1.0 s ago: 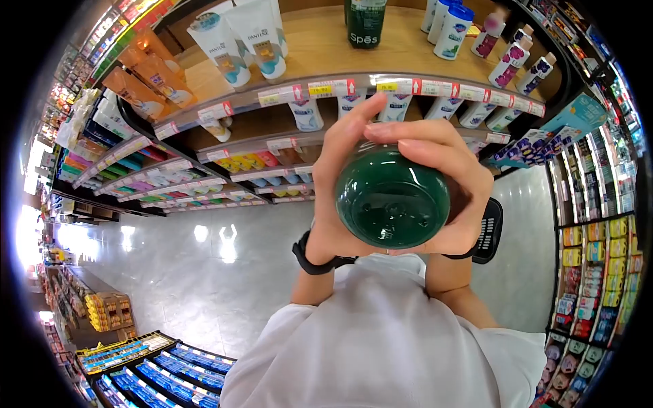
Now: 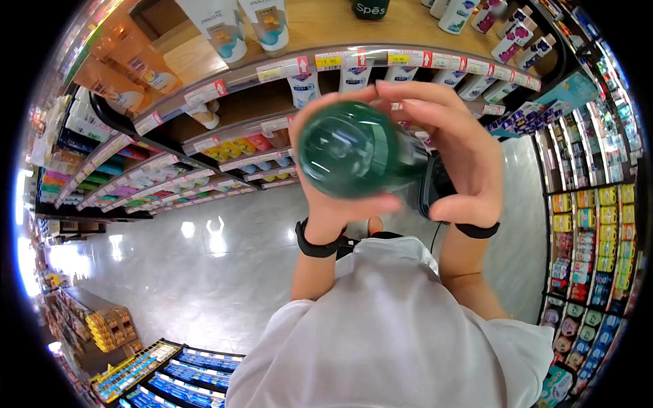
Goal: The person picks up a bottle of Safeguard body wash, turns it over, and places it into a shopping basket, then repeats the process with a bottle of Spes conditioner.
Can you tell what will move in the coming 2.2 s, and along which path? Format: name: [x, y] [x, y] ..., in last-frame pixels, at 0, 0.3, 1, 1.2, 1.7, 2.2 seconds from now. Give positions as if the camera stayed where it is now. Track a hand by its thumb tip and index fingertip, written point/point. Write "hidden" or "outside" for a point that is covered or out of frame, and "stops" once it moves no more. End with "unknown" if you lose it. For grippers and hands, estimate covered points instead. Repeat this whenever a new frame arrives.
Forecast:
dark green Spes pump bottle: [362, 153] [326, 151] [417, 187] [454, 187] [456, 193] [427, 195]
left hand: [393, 190]/[333, 94] [266, 137]/[306, 106] [395, 164]/[406, 171] [407, 190]/[405, 199] [401, 213]/[396, 217] [391, 207]/[386, 212]
right hand: [434, 214]/[405, 103] [433, 206]/[423, 154] [437, 216]/[439, 197] [455, 205]/[456, 191] [451, 199]/[450, 189] [423, 197]/[423, 192]

